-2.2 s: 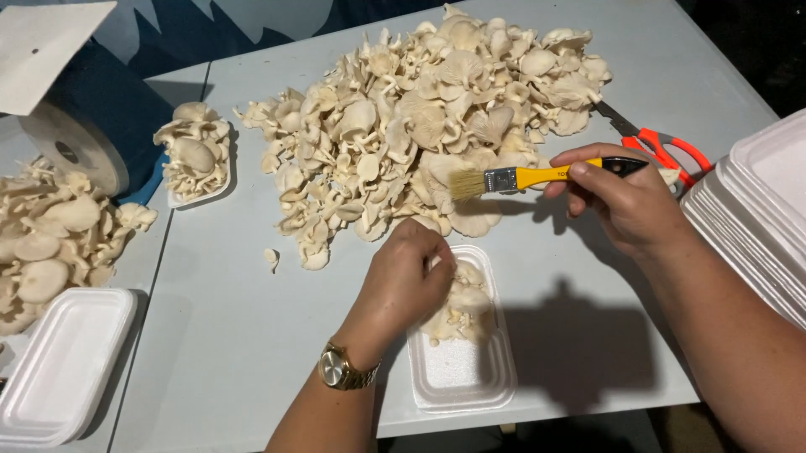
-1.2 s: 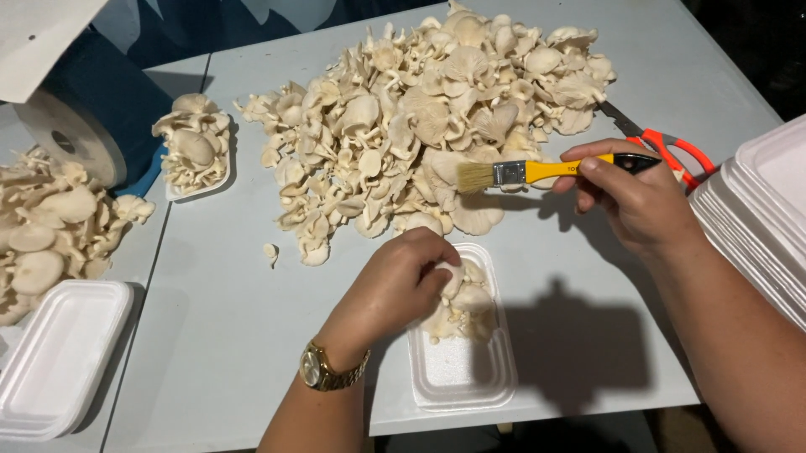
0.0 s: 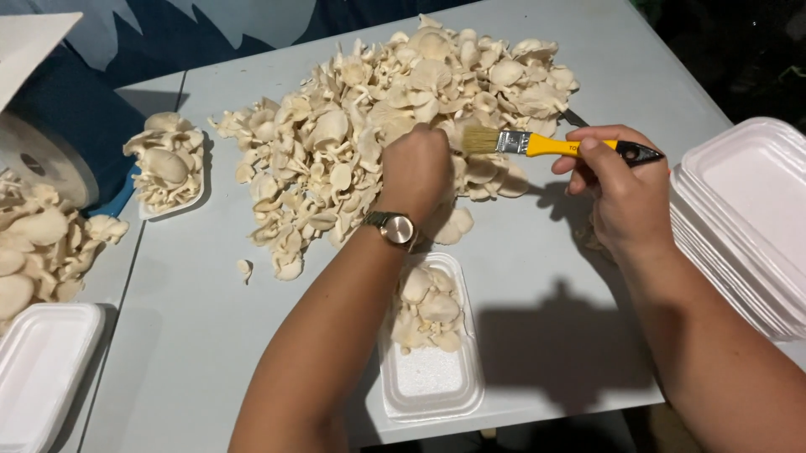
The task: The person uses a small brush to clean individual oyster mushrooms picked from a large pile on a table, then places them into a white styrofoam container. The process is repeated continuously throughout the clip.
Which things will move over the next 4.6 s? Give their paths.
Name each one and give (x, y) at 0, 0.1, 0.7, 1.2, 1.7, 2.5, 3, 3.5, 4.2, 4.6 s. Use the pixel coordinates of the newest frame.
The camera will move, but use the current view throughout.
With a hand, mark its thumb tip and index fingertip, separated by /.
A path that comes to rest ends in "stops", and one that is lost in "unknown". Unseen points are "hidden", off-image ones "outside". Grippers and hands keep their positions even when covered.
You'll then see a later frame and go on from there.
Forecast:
yellow-handled paintbrush: (559, 147) (558, 147) (524, 166) (471, 212) (492, 197) (490, 199) (485, 210) (494, 194) (482, 211) (481, 216)
small round oyster mushroom: hidden hidden (388, 209) (383, 226) (385, 226) (386, 224) (384, 222) (387, 219) (386, 223) (386, 231)
left hand: (439, 160)/(439, 163) (437, 165)/(436, 163) (376, 213)/(376, 203) (380, 227)/(382, 214) (374, 231)/(377, 219) (377, 231)/(375, 217) (381, 235)/(384, 212) (381, 231)/(381, 217) (378, 236)/(383, 222) (383, 237)/(384, 234)
right hand: (586, 138)/(571, 139) (585, 139)/(571, 137) (551, 158)/(538, 155) (496, 207)/(478, 201) (513, 191)/(500, 185) (512, 190)/(498, 187) (521, 201)/(500, 195) (524, 194)/(507, 184) (508, 204)/(492, 199) (514, 212)/(493, 202)

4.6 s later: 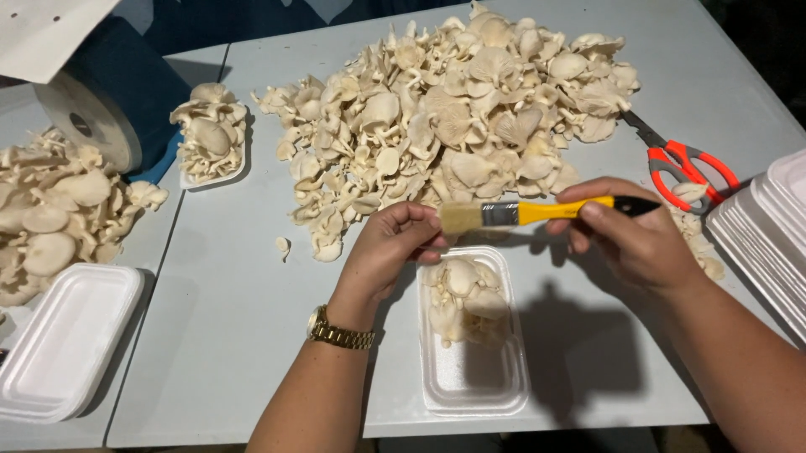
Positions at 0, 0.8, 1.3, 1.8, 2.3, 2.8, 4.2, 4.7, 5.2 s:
yellow-handled paintbrush: (548, 211) (556, 204) (556, 201) (548, 216) (576, 191) (552, 213) (570, 189) (566, 194) (564, 195)
left hand: (439, 224)/(440, 222) (439, 225)/(440, 225) (439, 227)/(438, 226) (441, 231)/(442, 229) (438, 226)/(438, 227) (440, 229)/(442, 227) (299, 235)/(304, 245) (283, 234)/(279, 251) (283, 251)/(305, 252)
right hand: (587, 209)/(563, 198) (595, 200)/(570, 190) (587, 194)/(567, 189) (588, 208)/(563, 202) (609, 182)/(588, 179) (584, 203)/(565, 198) (600, 179)/(581, 177) (593, 183)/(574, 181) (592, 185)/(573, 183)

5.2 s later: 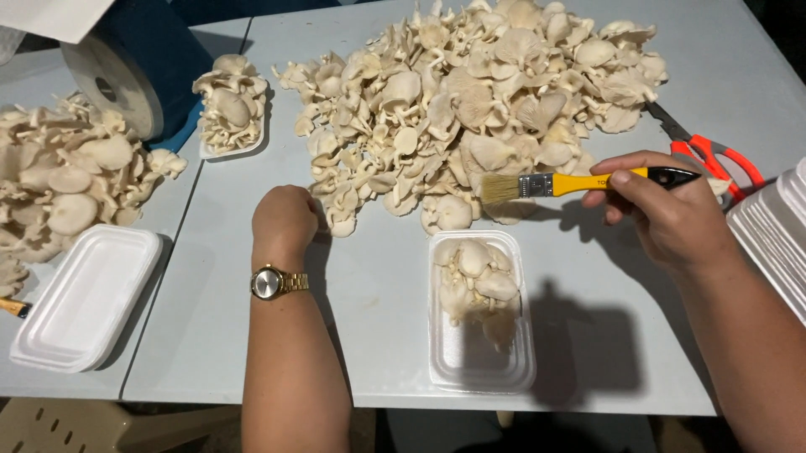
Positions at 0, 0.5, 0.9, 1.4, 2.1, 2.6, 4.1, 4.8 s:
yellow-handled paintbrush: (584, 182) (585, 183) (572, 195) (571, 191) (570, 194) (569, 194) (585, 180) (579, 184)
tiny stemmed oyster mushroom: hidden hidden (454, 192) (462, 201) (463, 204) (471, 218) hidden hidden
left hand: (297, 226)/(319, 228) (270, 208)/(282, 207) (444, 201)/(450, 191) (450, 210)/(457, 199) (455, 211)/(460, 201) (461, 226)/(467, 206) (331, 165)/(342, 158) (349, 159)/(361, 167)
right hand: (614, 174)/(594, 171) (612, 173)/(594, 171) (612, 193)/(587, 182) (605, 183)/(583, 179) (602, 190)/(581, 182) (603, 184)/(582, 181) (617, 168)/(596, 169) (608, 173)/(588, 172)

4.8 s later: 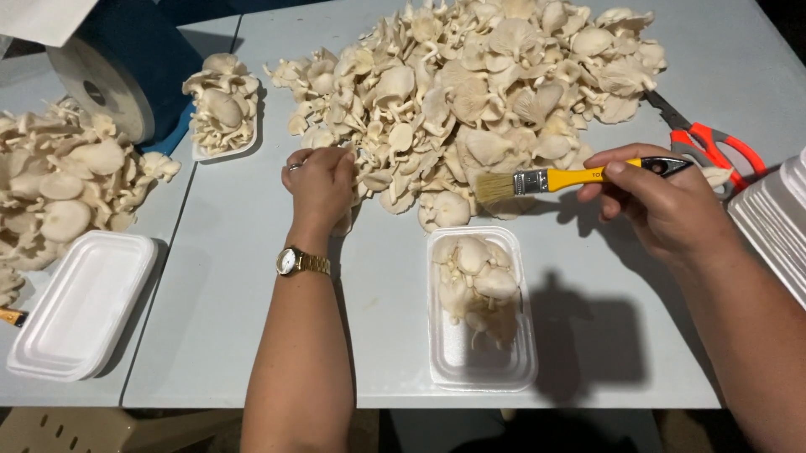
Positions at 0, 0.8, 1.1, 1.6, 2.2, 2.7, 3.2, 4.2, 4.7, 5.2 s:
yellow-handled paintbrush: (579, 177) (563, 195) (570, 188) (566, 195) (584, 175) (564, 188) (568, 194) (564, 195) (595, 169) (590, 171)
left hand: (345, 157)/(358, 164) (449, 210)/(449, 189) (450, 205)/(448, 187) (450, 201)/(461, 194) (442, 193)/(453, 177) (450, 200)/(460, 184) (448, 198)/(459, 186) (451, 203)/(461, 189) (487, 303)/(505, 317) (406, 186)/(408, 184)
right hand: (608, 165)/(588, 165) (602, 194)/(578, 181) (605, 184)/(583, 176) (608, 187)/(582, 181) (621, 171)/(597, 162) (602, 186)/(578, 175) (611, 195)/(584, 180) (603, 193)/(579, 183) (630, 164)/(607, 158) (624, 163)/(602, 159)

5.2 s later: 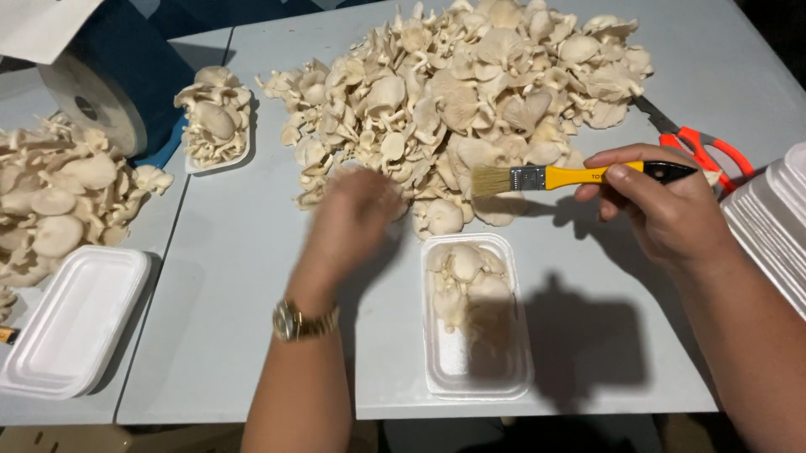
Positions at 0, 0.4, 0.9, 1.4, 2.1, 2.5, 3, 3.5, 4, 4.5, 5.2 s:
yellow-handled paintbrush: (578, 176) (566, 184) (568, 187) (551, 200) (559, 201) (578, 176) (556, 199) (581, 173) (588, 172) (581, 178) (580, 176)
small cream oyster mushroom: hidden hidden (348, 172) (441, 216) (445, 215) (453, 210) (447, 208) (450, 202) (447, 268) (460, 312) hidden
left hand: (397, 196)/(399, 193) (350, 171)/(358, 185) (354, 171)/(347, 165) (443, 219)/(438, 195) (448, 227)/(444, 200) (449, 226)/(447, 201) (440, 210)/(447, 190) (430, 202)/(434, 184) (421, 265)/(449, 285) (480, 333)/(481, 314) (339, 160)/(347, 163)
right hand: (611, 168)/(589, 164) (596, 176)/(575, 174) (604, 183)/(579, 177) (585, 198)/(563, 188) (597, 197)/(574, 187) (613, 172)/(591, 163) (594, 192)/(571, 184) (614, 167)/(592, 163) (624, 164)/(601, 160) (615, 169)/(592, 165) (613, 167)/(591, 164)

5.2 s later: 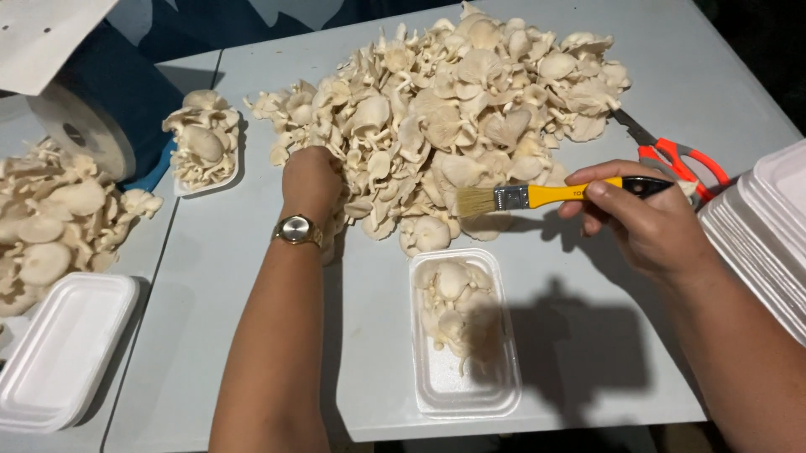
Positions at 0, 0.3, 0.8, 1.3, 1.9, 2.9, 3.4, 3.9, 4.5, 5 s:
yellow-handled paintbrush: (559, 194) (557, 195) (538, 223) (538, 217) (548, 206) (544, 207) (542, 211) (541, 213) (540, 213) (532, 217)
tiny cream oyster mushroom: hidden hidden (415, 232) (429, 276) hidden hidden hidden hidden hidden hidden
small ruffled oyster mushroom: hidden hidden hidden hidden hidden (317, 192) (322, 195) (334, 194) (364, 196) (434, 224)
left hand: (326, 180)/(333, 183) (318, 181)/(329, 176) (403, 230)/(400, 219) (428, 281)/(433, 280) (409, 246)/(412, 231) (298, 204)/(311, 192) (306, 207)/(317, 192) (334, 189)/(337, 198) (366, 200)/(372, 197) (429, 231)/(450, 212)
right hand: (590, 185)/(570, 182) (587, 187)/(566, 185) (575, 217)/(550, 209) (572, 211)/(551, 204) (580, 198)/(559, 194) (575, 200)/(554, 197) (575, 202)/(554, 198) (573, 204)/(551, 199) (573, 206)/(551, 200) (565, 212)/(543, 207)

